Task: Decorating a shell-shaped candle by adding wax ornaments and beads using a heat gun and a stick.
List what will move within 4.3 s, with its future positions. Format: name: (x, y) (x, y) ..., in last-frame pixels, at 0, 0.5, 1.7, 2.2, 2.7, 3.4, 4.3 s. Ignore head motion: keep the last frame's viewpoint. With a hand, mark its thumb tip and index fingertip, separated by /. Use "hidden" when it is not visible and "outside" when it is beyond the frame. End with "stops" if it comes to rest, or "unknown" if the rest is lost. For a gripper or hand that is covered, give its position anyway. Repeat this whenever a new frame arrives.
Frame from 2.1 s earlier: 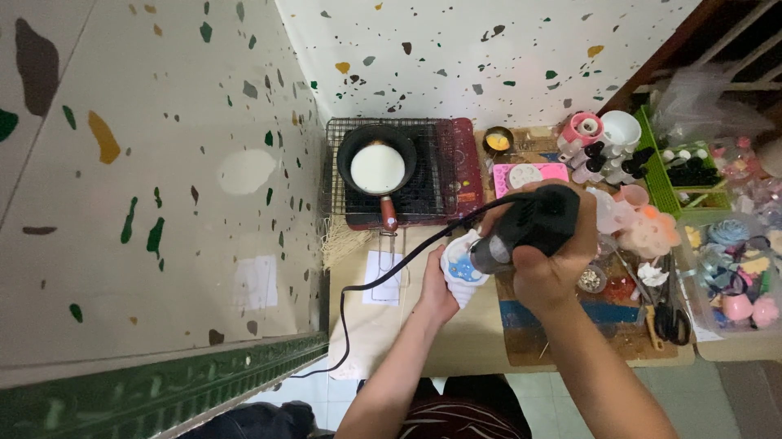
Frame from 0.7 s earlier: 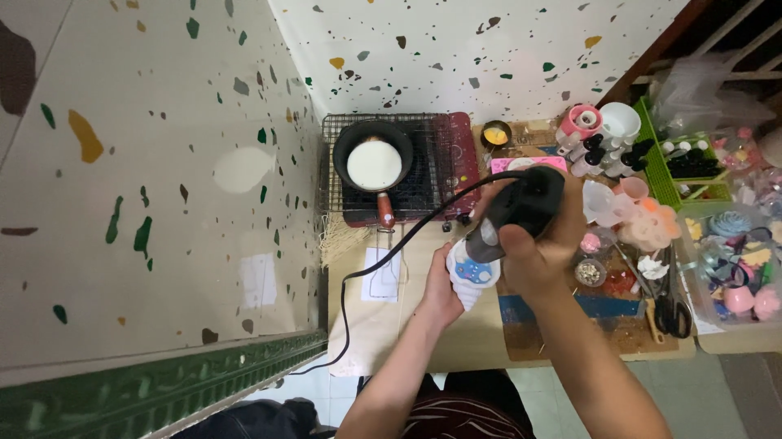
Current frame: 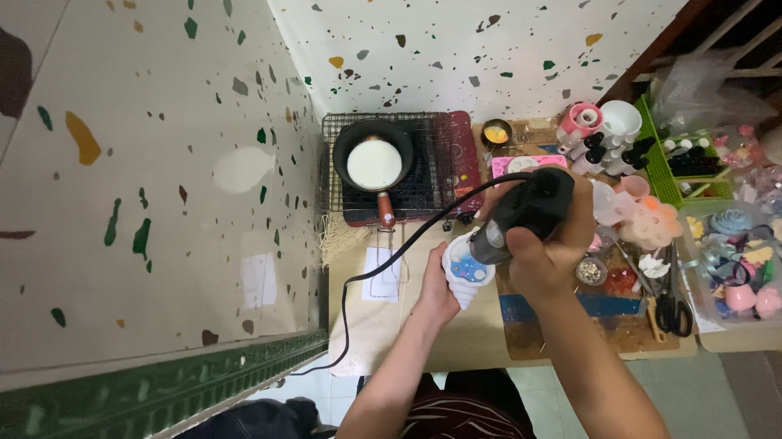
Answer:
black heat gun with red tip: (519, 216) (520, 220) hidden (488, 266) (461, 293) stops
white shell-shaped candle with blue wax: (468, 268) (467, 272) (465, 324) (471, 302) (556, 318) (549, 319) (562, 317)
thin wooden stick: hidden hidden (564, 317) (564, 317) (564, 317) (632, 339) (605, 332)
left hand: (445, 242)/(475, 238) (446, 244)/(475, 243) (447, 279)/(508, 282) (439, 269)/(482, 269) (530, 294)/(552, 296) (541, 307)/(530, 300) (565, 303)/(564, 293)
right hand: (511, 235)/(534, 186) (514, 250)/(529, 190) (425, 269)/(451, 237) (429, 282)/(477, 280) (562, 319)/(570, 328) (622, 344)/(620, 339) (596, 333)/(600, 331)

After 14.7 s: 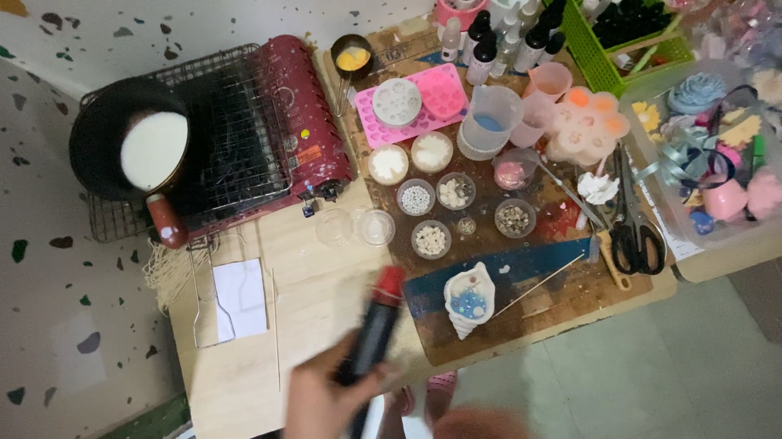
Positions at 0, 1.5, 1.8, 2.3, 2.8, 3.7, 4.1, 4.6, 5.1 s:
black heat gun with red tip: (371, 345) (301, 304) (302, 305) (302, 306) (302, 305) (290, 323) stops
thin wooden stick: (536, 287) (536, 287) (536, 287) (536, 287) (536, 287) (536, 287) (516, 292) (527, 306) (524, 313)
left hand: (381, 371)/(361, 328) (316, 316)/(287, 293) (317, 316)/(288, 292) (316, 314)/(287, 293) (316, 315)/(287, 292) (341, 319)/(323, 299) (464, 298)/(469, 280) (476, 291)/(482, 277) (454, 285)/(458, 274)
right hand: (498, 425)/(496, 411) (473, 233)/(474, 229) (466, 281)/(469, 277) (461, 290)/(466, 285) (471, 293)/(471, 282) (551, 286)/(552, 278) (545, 296)/(543, 284) (529, 322)/(527, 308) (517, 326)/(518, 316)

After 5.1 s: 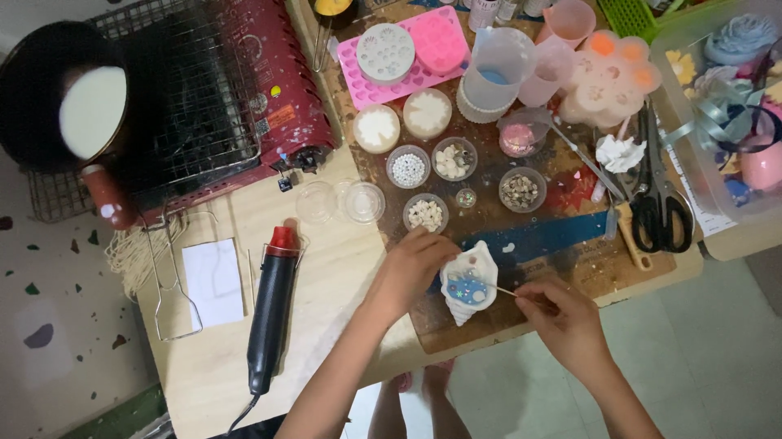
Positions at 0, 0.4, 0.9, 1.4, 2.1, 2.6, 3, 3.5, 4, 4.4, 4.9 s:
thin wooden stick: (530, 301) (527, 309) (526, 312) (533, 310) (525, 315) (512, 309) (510, 303) stops
left hand: (450, 263)/(455, 251) (444, 291)/(443, 280) (468, 276)/(461, 262) (438, 275)/(458, 259) (456, 281)/(448, 274) (457, 285)/(448, 276) (454, 285)/(449, 278) (452, 286)/(446, 279) (456, 291)/(450, 287) stops
right hand: (520, 305)/(521, 294) (518, 313)/(519, 306) (516, 312)/(517, 302) (514, 313)/(513, 305) (510, 316)/(514, 311) stops

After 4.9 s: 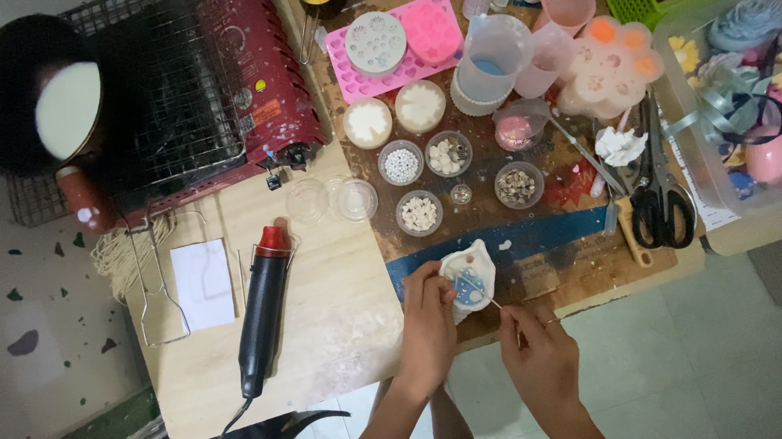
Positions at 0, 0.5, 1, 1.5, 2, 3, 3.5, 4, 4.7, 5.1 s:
white shell-shaped candle with blue wax: (468, 280) (468, 280) (468, 280) (468, 280) (468, 280) hidden hidden hidden outside outside
thin wooden stick: (503, 310) (504, 308) (507, 313) (493, 322) (493, 322) hidden hidden hidden outside outside
left hand: (451, 292)/(448, 287) (450, 291)/(447, 288) (449, 293)/(447, 288) (444, 295)/(440, 294) (402, 302)/(408, 304) unknown
right hand: (505, 317)/(509, 309) (506, 316)/(510, 307) (505, 317)/(510, 308) (501, 320)/(516, 286) (476, 306)/(460, 221) unknown

